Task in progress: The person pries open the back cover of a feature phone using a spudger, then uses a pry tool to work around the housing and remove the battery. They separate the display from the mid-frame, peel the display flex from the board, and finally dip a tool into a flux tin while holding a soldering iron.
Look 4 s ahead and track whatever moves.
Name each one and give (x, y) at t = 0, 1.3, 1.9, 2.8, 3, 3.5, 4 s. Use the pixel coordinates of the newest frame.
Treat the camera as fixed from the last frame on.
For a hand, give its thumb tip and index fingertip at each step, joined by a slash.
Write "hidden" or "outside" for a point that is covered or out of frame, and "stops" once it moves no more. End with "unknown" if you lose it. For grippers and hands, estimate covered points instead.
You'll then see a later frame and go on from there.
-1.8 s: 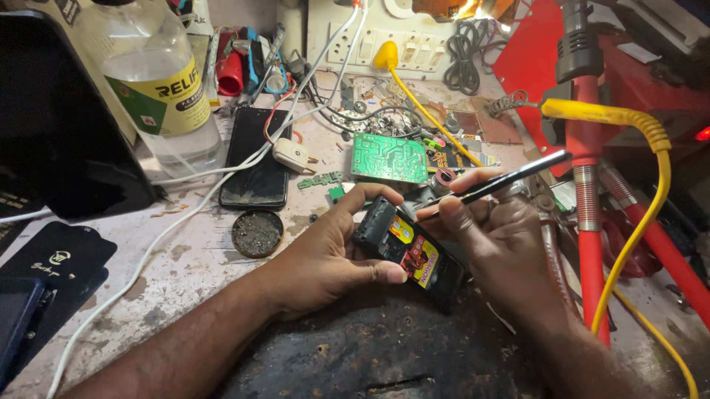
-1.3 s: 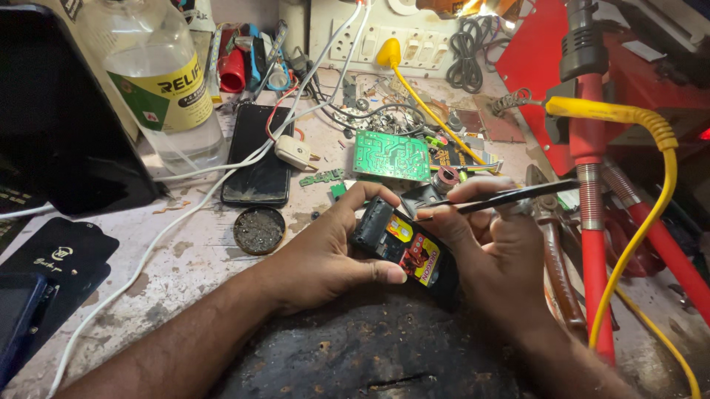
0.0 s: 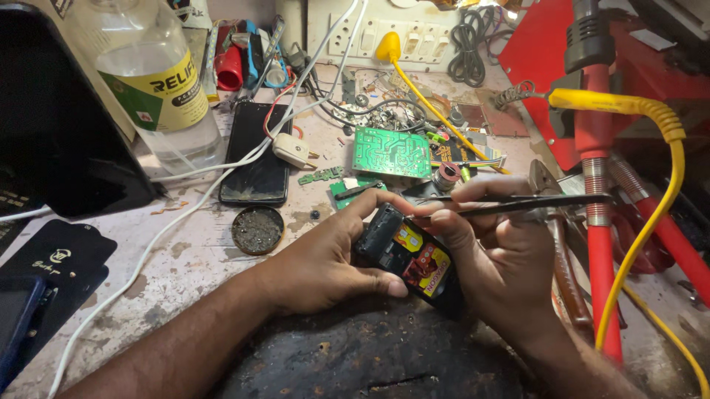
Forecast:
metal tweezers: (513, 203) (506, 225) (485, 193) (514, 183) (518, 172) (434, 242) (454, 224)
blue phone circuit board with display: (419, 262) (422, 265) (420, 266) (429, 260) (428, 261) (390, 225) (381, 225)
black phone mid-frame: (415, 263) (416, 265) (416, 266) (426, 262) (425, 263) (388, 227) (384, 227)
phone front housing with keypad: (409, 270) (411, 274) (409, 275) (418, 270) (418, 272) (385, 238) (382, 239)
left hand: (407, 291)/(417, 219) (408, 296)/(426, 218) (408, 299)/(420, 227) (407, 287)/(418, 197) (407, 288)/(419, 201) (379, 260)/(369, 189) (370, 261)/(367, 190)
right hand: (443, 212)/(462, 194) (429, 224)/(449, 209) (418, 214)/(432, 204) (442, 200)/(458, 184) (471, 183)/(476, 177) (418, 259)/(419, 226) (437, 238)/(450, 217)

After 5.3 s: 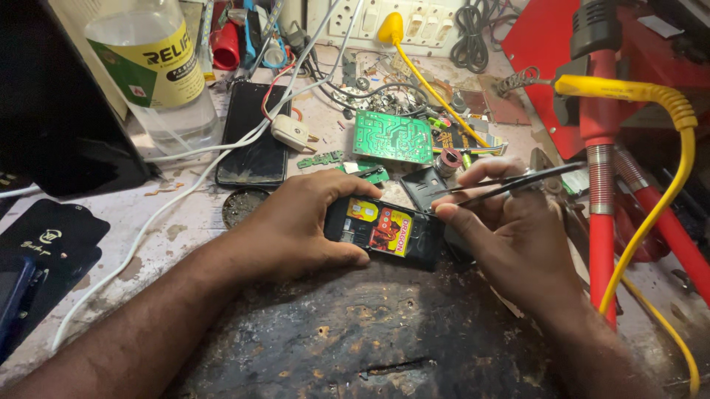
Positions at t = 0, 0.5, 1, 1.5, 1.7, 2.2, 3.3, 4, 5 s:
metal tweezers: (510, 185) (482, 211) (498, 170) (508, 178) (480, 183) (459, 223) (510, 201) (525, 195) (468, 230)
blue phone circuit board with display: (382, 228) (382, 226) (389, 234) (388, 231) (382, 225) (387, 225) (369, 241) (351, 162) (387, 209)
black phone mid-frame: (385, 232) (385, 231) (396, 241) (391, 237) (386, 232) (424, 233) (445, 197) (433, 211) (449, 203)
phone front housing with keypad: (382, 243) (382, 241) (389, 248) (387, 245) (383, 240) (384, 241) (369, 250) (353, 165) (388, 211)
left hand: (360, 264)/(375, 198) (361, 266)/(374, 197) (367, 269)/(387, 197) (367, 264)/(384, 202) (363, 257)/(374, 196) (368, 266)/(367, 195) (358, 281)/(357, 214) (368, 197)/(352, 166) (371, 181)/(377, 165)
right hand: (444, 212)/(463, 182) (430, 210)/(447, 193) (457, 195)/(464, 175) (491, 175)/(480, 180) (456, 210)/(449, 188) (427, 265)/(437, 206) (475, 243)/(490, 200) (477, 220)/(480, 192) (431, 253)/(415, 205)

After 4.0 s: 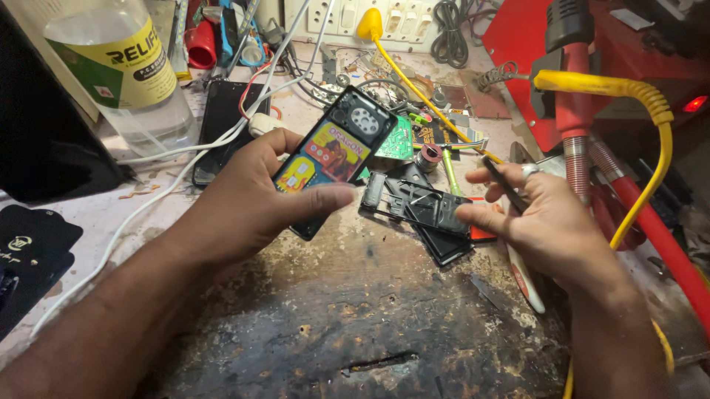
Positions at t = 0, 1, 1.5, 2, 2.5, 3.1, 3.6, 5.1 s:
metal tweezers: (506, 187) (448, 223) (440, 229) (445, 232) (475, 231) (443, 275) (406, 309) (452, 314)
blue phone circuit board with display: (330, 158) (369, 205) (365, 208) (365, 217) (322, 203) (330, 206) (315, 189) (320, 186)
black phone mid-frame: (414, 205) (429, 197) stops
phone front housing with keypad: (332, 162) (363, 208) (359, 211) (359, 220) (310, 208) (316, 211) (297, 199) (293, 205)
left hand: (347, 193)/(332, 162) (351, 177)/(358, 161) (346, 175)/(351, 159) (327, 146)/(353, 157) (266, 129)/(343, 155) (277, 135)/(346, 160) (266, 129)/(322, 166) (276, 121)/(330, 160)
right hand: (460, 213)/(463, 185) (413, 247)/(397, 200) (410, 256)/(391, 207) (413, 261)/(390, 213) (504, 199)/(428, 230) (389, 270)/(382, 275) (369, 320)/(377, 283) (397, 298)/(389, 267)

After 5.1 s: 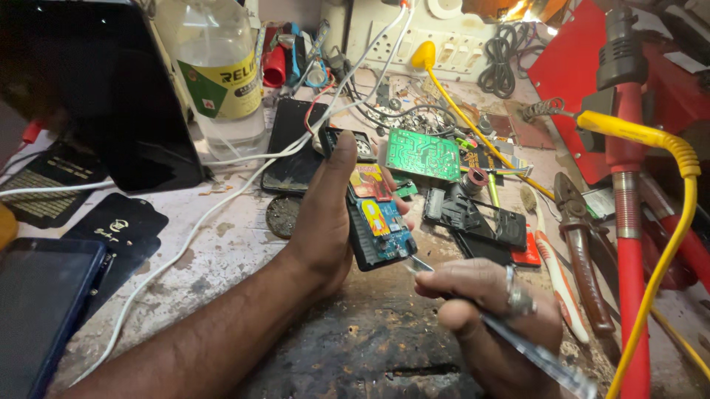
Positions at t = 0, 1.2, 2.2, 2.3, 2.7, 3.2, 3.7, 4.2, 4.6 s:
metal tweezers: (499, 329) (490, 261) (492, 252) (491, 253) (467, 276) (419, 283) (432, 296) stops
blue phone circuit board with display: (374, 199) (406, 240) (415, 249) (414, 250) (401, 251) (374, 225) (387, 226) (407, 220) (406, 211)
phone front housing with keypad: (361, 213) (375, 225) (321, 203) (324, 213) (315, 216) stops
left hand: (343, 138)/(384, 176) (424, 201)/(381, 190) (343, 167)/(313, 124) (343, 166)/(313, 121) (435, 250)/(377, 199) (408, 224)/(355, 169) (412, 234)/(377, 169) (437, 224)/(397, 192) (432, 203)/(397, 187)
right hand: (445, 309)/(434, 281) (432, 275)/(422, 243) (443, 270)/(429, 244) (444, 273)/(428, 248) (420, 287)/(414, 252) (415, 296)/(411, 255) (492, 240)/(489, 213) (481, 256)/(499, 240) (483, 248)/(493, 222)

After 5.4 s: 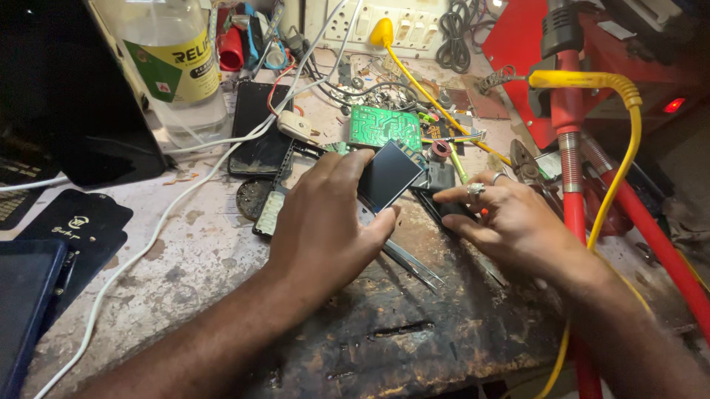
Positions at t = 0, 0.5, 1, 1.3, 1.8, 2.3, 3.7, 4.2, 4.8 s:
blue phone circuit board with display: (377, 199) (373, 199) (380, 188) (374, 180) (375, 184) (375, 171) (381, 190) stops
black phone battery: (444, 211) (444, 211) (443, 201) (443, 195) (441, 195) (431, 131) (405, 167) stops
left hand: (393, 210)/(367, 155) (395, 208)/(368, 159) (406, 200)/(387, 164) (399, 187)/(378, 161) (398, 190)/(379, 166) (362, 144)/(386, 163) (374, 156)/(408, 169) (375, 162)/(404, 170) (380, 162)/(399, 165)
right hand: (440, 225)/(437, 196) (449, 231)/(427, 179) (458, 236)/(416, 173) (447, 231)/(416, 164) (448, 228)/(427, 163) (435, 154)/(433, 98) (402, 235)/(397, 140) stops

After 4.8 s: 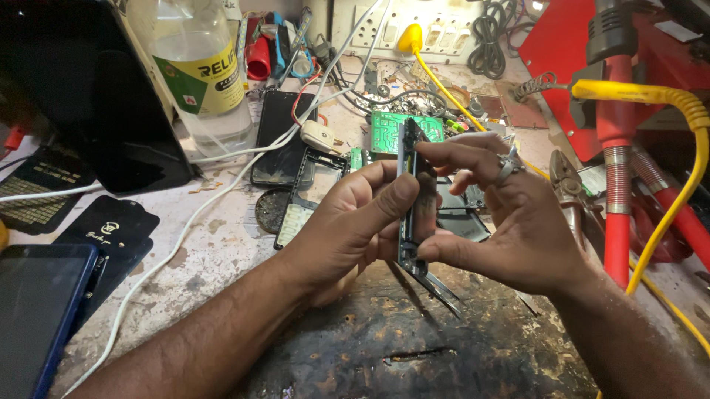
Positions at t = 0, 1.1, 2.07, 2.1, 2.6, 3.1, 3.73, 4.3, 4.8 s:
blue phone circuit board with display: (407, 202) (405, 188) (380, 189) (381, 189) (403, 190) (413, 188) (420, 183) (425, 183) (410, 184)
left hand: (405, 178)/(426, 179) (418, 184)/(410, 165) (407, 205)/(360, 143) (407, 206)/(359, 144) (418, 221)/(370, 163) (429, 218)/(376, 154) (434, 222)/(379, 154) (436, 223)/(379, 158) (423, 222)/(373, 156)
right hand: (425, 259)/(424, 156) (422, 251)/(418, 158) (424, 214)/(417, 174) (428, 207)/(419, 174) (449, 175)/(425, 188) (472, 171)/(432, 182) (482, 176)/(439, 181) (486, 177)/(437, 177) (469, 181)/(427, 191)

